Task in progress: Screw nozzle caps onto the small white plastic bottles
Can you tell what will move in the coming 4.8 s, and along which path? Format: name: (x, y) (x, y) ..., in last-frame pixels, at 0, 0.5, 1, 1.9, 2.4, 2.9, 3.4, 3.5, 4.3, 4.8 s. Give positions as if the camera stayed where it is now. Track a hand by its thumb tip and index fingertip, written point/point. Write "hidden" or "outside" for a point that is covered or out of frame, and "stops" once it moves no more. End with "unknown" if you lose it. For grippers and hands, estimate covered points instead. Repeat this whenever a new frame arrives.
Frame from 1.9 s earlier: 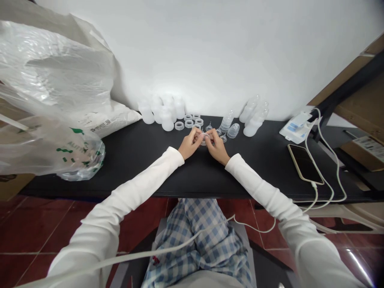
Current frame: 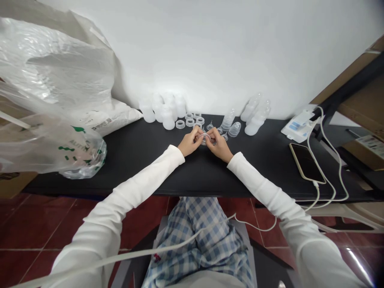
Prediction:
white screw collar with clear nozzle: (205, 136) (205, 136) (205, 134) (205, 135) (206, 136) (205, 136) (204, 134) (203, 133) (208, 129) (208, 128)
white plastic bottle: (169, 118) (169, 118) (169, 118) (169, 118) (169, 118) (169, 118) (169, 118) (169, 118) (166, 115) (191, 126)
left hand: (206, 137)/(202, 137) (207, 137)/(204, 136) (207, 139)/(203, 132) (207, 136)/(201, 135) (206, 136)/(203, 134) (205, 137)/(202, 136) (202, 131)/(202, 130) (201, 130)/(201, 129) (174, 122)/(162, 117) (188, 132)/(193, 121)
right hand: (203, 137)/(208, 138) (204, 136)/(209, 139) (203, 138)/(205, 132) (205, 135)/(207, 137) (206, 135)/(206, 136) (204, 137)/(206, 138) (207, 137)/(210, 123) (209, 134)/(207, 125) (210, 135)/(209, 129) (213, 132)/(210, 127)

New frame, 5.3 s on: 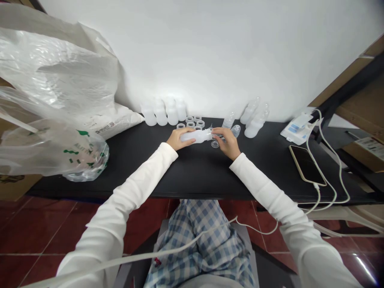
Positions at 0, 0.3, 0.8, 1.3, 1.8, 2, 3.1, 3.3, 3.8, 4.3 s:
left hand: (197, 140)/(196, 133) (192, 128)/(194, 139) (194, 135)/(195, 133) (195, 127)/(196, 138) (199, 143)/(197, 132) (198, 135)/(196, 137) (199, 139)/(197, 134) (198, 131)/(197, 140) (196, 130)/(198, 141) (202, 142)/(199, 133)
right hand: (214, 135)/(210, 133) (212, 138)/(208, 134) (207, 143)/(209, 129) (211, 141)/(206, 139) (208, 143)/(209, 132) (208, 142)/(205, 138) (206, 144)/(206, 137) (208, 144)/(204, 140) (207, 146)/(203, 139) (209, 142)/(209, 130)

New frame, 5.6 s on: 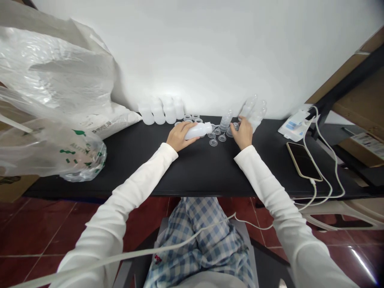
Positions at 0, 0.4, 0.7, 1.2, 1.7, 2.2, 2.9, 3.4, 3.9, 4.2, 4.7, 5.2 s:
white screw collar with clear nozzle: (208, 128) (207, 129) (208, 129) (202, 137) (201, 140) (211, 136) (214, 135) (210, 138) (212, 135) (212, 136) (218, 132) (259, 115)
white plastic bottle: (194, 131) (193, 132) (193, 132) (187, 139) (187, 139) (196, 138) (202, 138) (198, 138) (201, 137) (201, 138) (208, 138) (255, 124)
clear dome cover: (235, 127) (237, 120) (219, 129) (208, 137) (208, 141) (213, 138) (219, 134) (215, 138) (218, 132) (217, 134) (224, 128) (262, 109)
left hand: (198, 137)/(196, 124) (197, 138)/(195, 125) (197, 139)/(194, 126) (190, 127)/(190, 144) (190, 126)/(193, 140) (200, 139)/(201, 131) (207, 144)/(206, 131) (204, 144)/(202, 131) (205, 143)/(206, 130) (205, 144)/(204, 130) (208, 148)/(209, 132) (182, 131)/(176, 118)
right hand: (231, 124)/(238, 117) (237, 116)/(236, 111) (214, 132)/(214, 125) (205, 143)/(205, 137) (205, 148)/(203, 138) unknown

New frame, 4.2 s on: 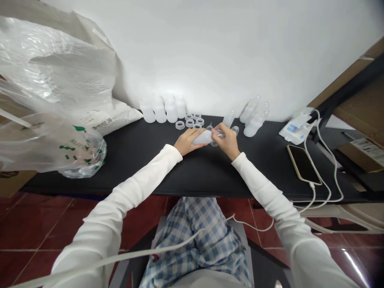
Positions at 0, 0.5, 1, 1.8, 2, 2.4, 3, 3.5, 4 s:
white screw collar with clear nozzle: (214, 136) (221, 133) (261, 117) (256, 117) stops
white plastic bottle: (203, 138) (210, 139) (257, 126) (252, 127) stops
clear dome cover: (220, 134) (227, 129) (264, 111) (259, 111) stops
white screw collar ring: (180, 125) (180, 125) (180, 125) (183, 128) (188, 128) (198, 131) (205, 134) stops
clear silicone nozzle: (215, 143) (215, 143) (215, 143) (215, 143) (215, 143) (214, 137) (209, 135) stops
left hand: (207, 144)/(206, 130) (209, 148)/(211, 132) (183, 130)/(177, 117) (184, 131)/(184, 130) (191, 126)/(187, 130) (196, 124)/(196, 131) (204, 130)/(203, 130) (208, 136)/(205, 130) (206, 138)/(203, 133)
right hand: (212, 130)/(214, 132) (212, 132)/(216, 125) (252, 122)/(265, 117) (225, 133)/(223, 131) (211, 145)/(210, 143) (208, 140)/(208, 136) (206, 135)/(211, 130) (208, 134)/(209, 132) (204, 135)/(208, 135)

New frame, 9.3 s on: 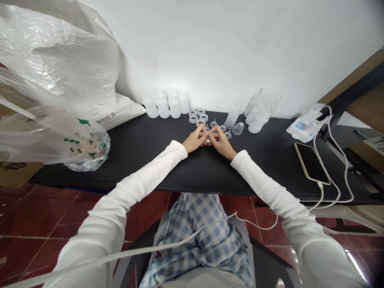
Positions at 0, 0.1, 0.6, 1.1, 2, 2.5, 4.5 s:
white screw collar ring: (208, 136) (208, 136) (208, 135) (209, 132) (208, 136) (208, 134) (214, 131)
clear silicone nozzle: (208, 135) (208, 135) (208, 135) (209, 132) (209, 135) (208, 134) (220, 130)
left hand: (212, 134)/(206, 134) (212, 134)/(206, 134) (211, 138)/(206, 133) (211, 135)/(206, 131) (211, 133)/(205, 134) (210, 133)/(205, 132) (156, 112)/(145, 105)
right hand: (207, 134)/(210, 134) (207, 133)/(210, 134) (208, 133)/(211, 134) (207, 134)/(209, 132) (207, 133)/(210, 135) (208, 133)/(209, 133) (217, 128)/(220, 130)

